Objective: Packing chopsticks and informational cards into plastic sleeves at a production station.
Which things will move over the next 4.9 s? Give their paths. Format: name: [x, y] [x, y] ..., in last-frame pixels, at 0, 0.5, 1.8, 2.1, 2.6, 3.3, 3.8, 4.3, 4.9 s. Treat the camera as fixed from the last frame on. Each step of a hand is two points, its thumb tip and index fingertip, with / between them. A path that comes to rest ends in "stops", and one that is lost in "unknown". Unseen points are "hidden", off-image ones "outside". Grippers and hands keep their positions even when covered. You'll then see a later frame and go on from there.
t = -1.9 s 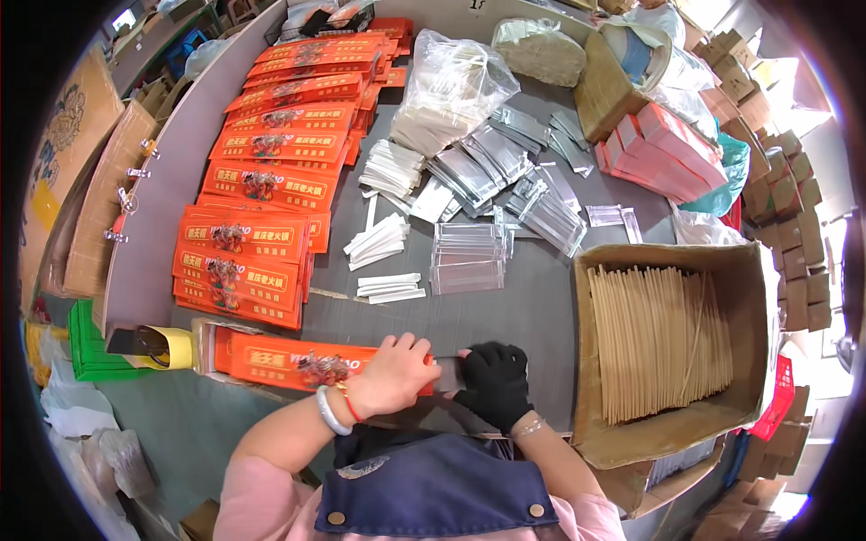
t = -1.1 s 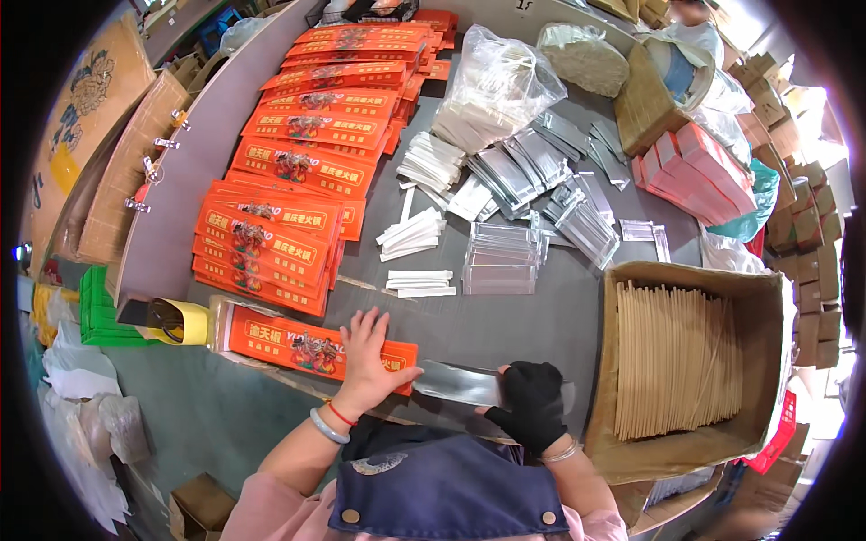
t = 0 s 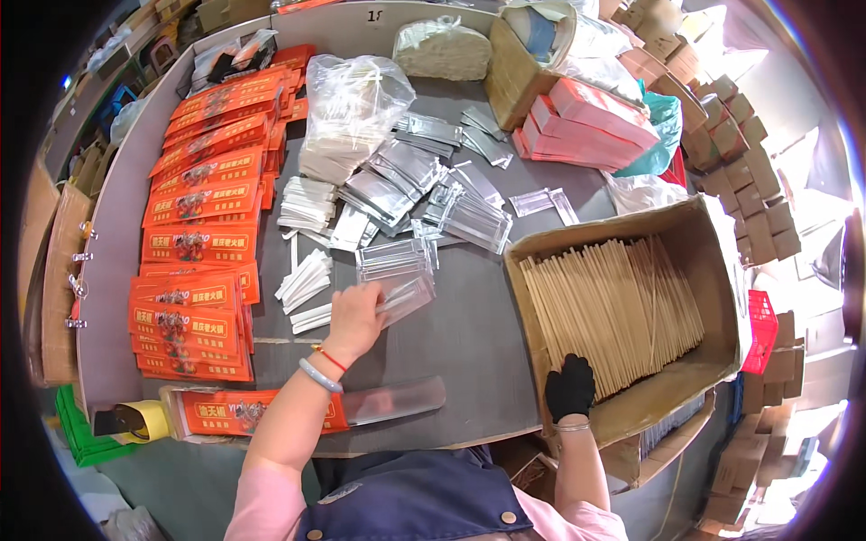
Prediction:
flat metal blade: [395, 400] [395, 400] [416, 387] [397, 404] [399, 394] [399, 394] [399, 394] [399, 394] [420, 366]
orange printed sleeve: [257, 411] [271, 408] [181, 311] [181, 311] [181, 311] [181, 311] [181, 311] [181, 311] hidden
orange printed sleeve: hidden hidden [258, 411] [258, 411] [258, 411] [258, 411] [267, 408] [285, 406] [180, 317]
silver packet: [403, 300] [400, 398] hidden hidden hidden hidden hidden hidden hidden
silver packet: hidden hidden [399, 289] [399, 289] [399, 289] [403, 286] [400, 395] [398, 392] hidden
white wrapped toothpick: [396, 300] [393, 399] hidden hidden hidden hidden hidden hidden hidden
white wrapped toothpick: hidden hidden [324, 320] [324, 320] [338, 328] [400, 278] [391, 395] hidden hidden
left hand: [384, 317]/[378, 303] [360, 425]/[350, 390] [354, 406]/[309, 365] [355, 407]/[309, 363] [323, 335]/[320, 335] [382, 299]/[381, 287] [365, 414]/[355, 380] [378, 415]/[372, 372] [284, 355]/[274, 327]
right hand: [557, 370]/[565, 369] [521, 383]/[517, 373] [438, 409]/[445, 370] [410, 425]/[410, 384] [558, 355]/[575, 342] [580, 362]/[584, 357] [479, 388]/[470, 374] [412, 395]/[413, 375] [437, 393]/[450, 352]

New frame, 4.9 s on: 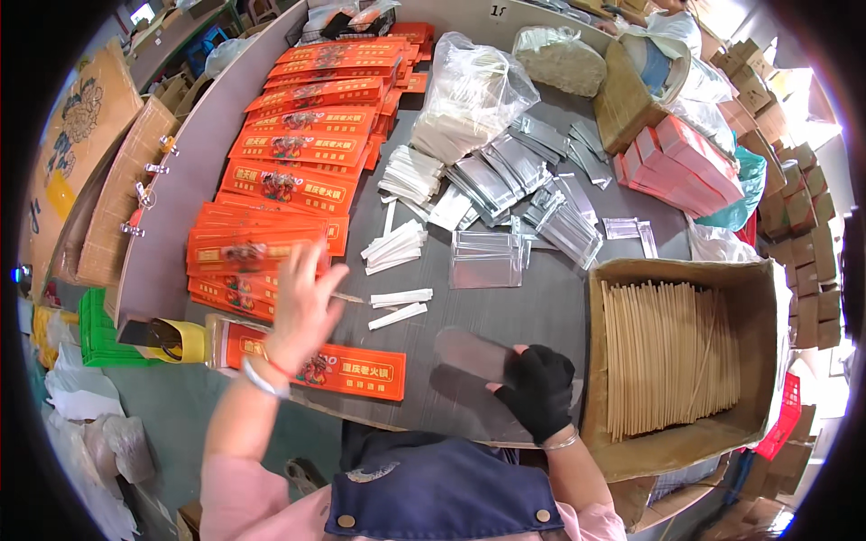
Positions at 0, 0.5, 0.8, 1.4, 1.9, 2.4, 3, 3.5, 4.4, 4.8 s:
flat metal blade: [484, 358] [443, 386] [442, 377] [454, 377] [454, 377] [454, 377] [449, 379] [471, 373] [452, 381] [452, 381]
orange printed sleeve: [252, 252] [246, 303] stops
orange printed sleeve: [318, 365] [318, 365] [318, 365] [318, 365] [318, 365] [324, 367] [320, 368] [254, 246] stops
silver packet: [484, 275] [484, 275] [484, 275] [487, 272] [479, 335] [447, 383] hidden hidden hidden hidden
white wrapped toothpick: [398, 316] [398, 316] [398, 316] [479, 269] [478, 330] hidden hidden hidden hidden hidden
white wrapped toothpick: hidden hidden hidden hidden hidden hidden hidden [400, 310] [466, 293] [478, 289]
left hand: [352, 314]/[351, 285] [405, 380]/[367, 325] [396, 340]/[383, 310] [458, 285]/[460, 273] [451, 353]/[447, 339] [419, 402]/[421, 360] [411, 387]/[423, 374] [407, 382]/[370, 329] [443, 299]/[443, 291] [464, 298]/[467, 279]
right hand: [493, 389]/[517, 351] [446, 409]/[457, 369] [485, 380]/[501, 344] [607, 394]/[614, 394] [613, 396]/[620, 393] [491, 389]/[489, 378] [459, 399]/[476, 358] [487, 400]/[507, 364] [607, 392]/[620, 390] [606, 397]/[614, 397]

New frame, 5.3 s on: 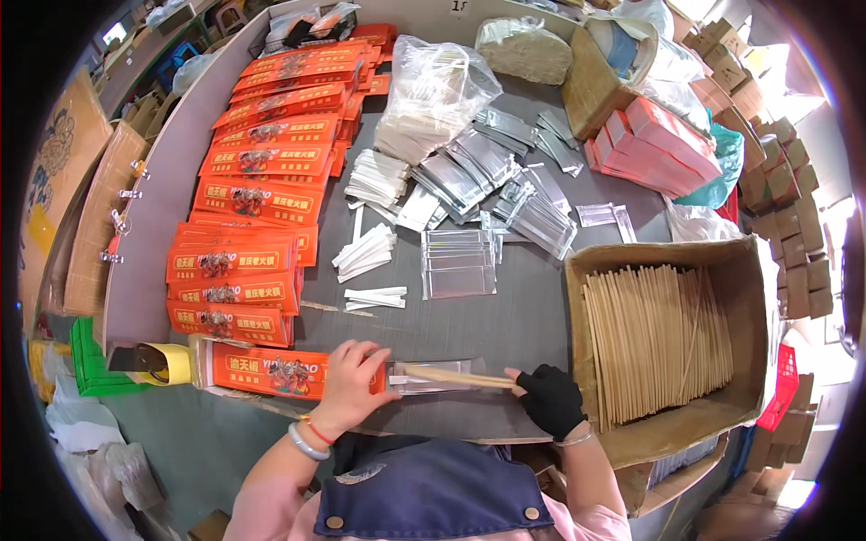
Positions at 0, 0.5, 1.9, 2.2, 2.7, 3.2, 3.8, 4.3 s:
flat metal blade: [440, 375] [440, 375] [440, 375] [440, 375] [440, 375] [440, 375] [440, 375] [464, 347]
orange printed sleeve: [298, 373] [326, 372] [236, 220] stops
orange printed sleeve: hidden hidden [290, 375] [290, 375] [290, 375] [290, 375] [318, 376] [246, 295]
pair of wooden chopsticks: [460, 377] [435, 363] hidden hidden hidden hidden hidden hidden
pair of wooden chopsticks: hidden hidden hidden hidden hidden [545, 336] [452, 370] hidden
silver packet: hidden hidden [460, 284] [460, 284] [463, 283] [444, 375] [442, 375] hidden
white wrapped toothpick: hidden hidden [389, 302] [390, 304] [452, 283] [437, 368] hidden hidden
left hand: [397, 396]/[391, 360] [413, 392]/[417, 351] [372, 316]/[368, 298] [371, 312]/[373, 306] [439, 298]/[432, 286] [423, 372]/[417, 356] [407, 399]/[410, 357] [337, 321]/[344, 309]
right hand: [519, 390]/[513, 375] [442, 381]/[442, 362] [518, 368]/[537, 344] [598, 382]/[609, 376] [597, 384]/[605, 380] [581, 374]/[584, 361] [475, 373]/[475, 360] [472, 386]/[492, 349]

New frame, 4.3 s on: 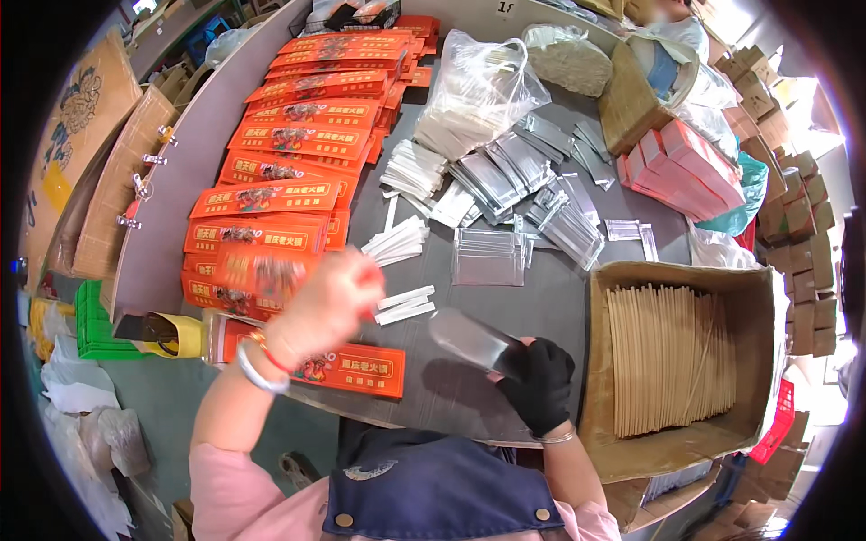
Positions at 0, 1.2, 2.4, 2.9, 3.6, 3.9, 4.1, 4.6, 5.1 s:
flat metal blade: [484, 346] [464, 370] [464, 370] [485, 345] [418, 374] [447, 375] stops
orange printed sleeve: [268, 275] [257, 223] [257, 223] [257, 223] hidden hidden hidden hidden hidden
orange printed sleeve: [325, 365] [325, 365] [334, 364] [269, 270] [248, 240] stops
silver packet: [487, 272] [487, 272] [456, 373] hidden hidden hidden hidden hidden hidden
silver packet: hidden hidden hidden hidden [485, 268] [485, 268] [485, 268] [483, 318] [442, 382]
white wrapped toothpick: [406, 314] [450, 294] hidden hidden hidden hidden hidden hidden hidden
white wrapped toothpick: hidden hidden hidden [402, 307] [402, 307] [412, 294] [468, 284] [485, 312] hidden
left hand: [361, 309]/[371, 298] [437, 299]/[432, 294] [426, 390]/[431, 349] [357, 303]/[364, 291] [401, 372]/[376, 321] [398, 313]/[394, 310] [450, 288]/[451, 281] [461, 337]/[459, 320] [418, 400]/[422, 358]
right hand: [486, 385]/[510, 350] [609, 391]/[616, 392] [483, 373]/[488, 363] [490, 383]/[515, 350] [421, 398]/[433, 359] [593, 377]/[610, 370] [610, 391]/[621, 390] [620, 391]/[624, 389] [476, 387]/[473, 370]

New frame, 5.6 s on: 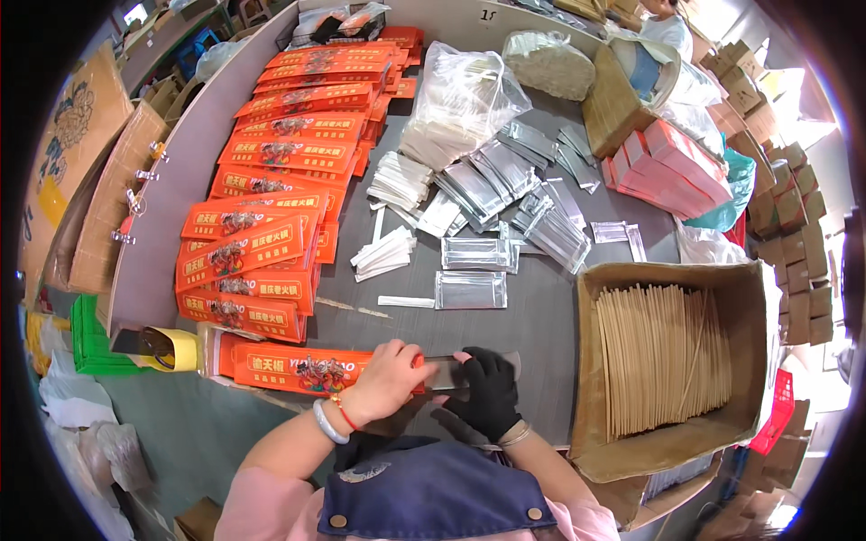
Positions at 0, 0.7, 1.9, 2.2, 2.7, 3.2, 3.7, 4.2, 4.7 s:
flat metal blade: [447, 372] [461, 380] [447, 379] [447, 379] [447, 379] [447, 379] [476, 353] [442, 391] [443, 385]
orange printed sleeve: [325, 369] [246, 239] [246, 239] [246, 239] [246, 239] [246, 239] hidden hidden hidden
orange printed sleeve: hidden [302, 368] [302, 368] [302, 368] [308, 367] [332, 372] [248, 223] [249, 211] [249, 211]
silver packet: hidden [471, 289] [471, 289] [479, 293] [440, 380] hidden hidden hidden hidden
white wrapped toothpick: [406, 302] [406, 302] [450, 292] [469, 300] [427, 388] hidden hidden hidden hidden
left hand: [414, 391]/[430, 367] [398, 383]/[360, 333] [439, 304]/[435, 297] [458, 309]/[458, 289] [404, 400]/[398, 362] [422, 394]/[430, 356] [339, 300]/[338, 284] [399, 384]/[365, 333] [396, 311]/[393, 305]
right hand: [442, 393]/[453, 360] [483, 407]/[497, 371] [605, 395]/[609, 397] [616, 391]/[622, 386] [512, 396]/[508, 379] [444, 389]/[452, 366] [491, 386]/[513, 351] [448, 414]/[459, 373] [604, 390]/[617, 386]

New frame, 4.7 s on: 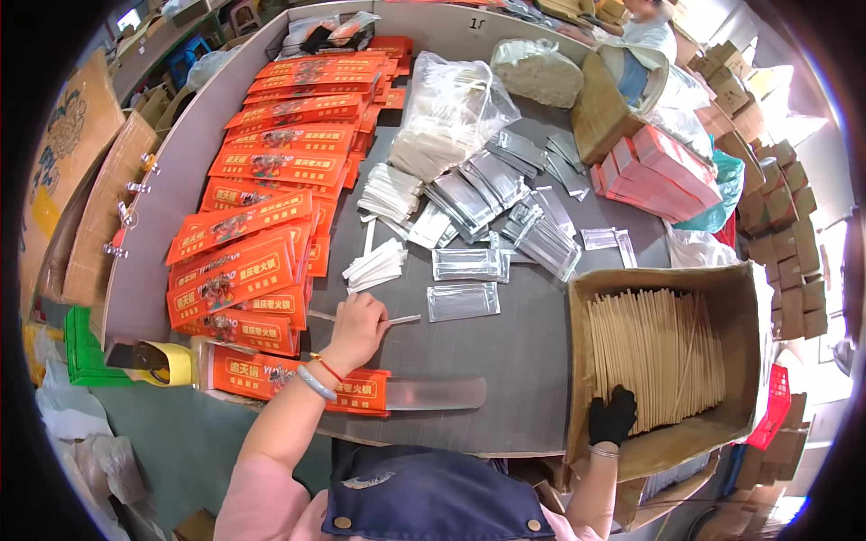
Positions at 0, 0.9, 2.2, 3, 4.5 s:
flat metal blade: [434, 394] [434, 394] [434, 394] [478, 352] [440, 395]
orange printed sleeve: [295, 381] [295, 381] [332, 382] [262, 308] [235, 262]
pair of wooden chopsticks: hidden [481, 375] [442, 375] hidden hidden
silver packet: [463, 300] [434, 387] [440, 382] hidden hidden
white wrapped toothpick: [402, 319] [432, 395] hidden hidden hidden
bunch of white wrapped toothpicks: [375, 265] [375, 265] [375, 265] [375, 265] [390, 283]
left hand: [388, 323]/[385, 317] [407, 403]/[406, 374] [412, 407]/[416, 363] [351, 334]/[360, 328] [370, 302]/[372, 298]
right hand: [597, 394]/[610, 390] [533, 400]/[530, 386] [440, 397]/[445, 379] [490, 395]/[510, 359] [596, 400]/[604, 397]

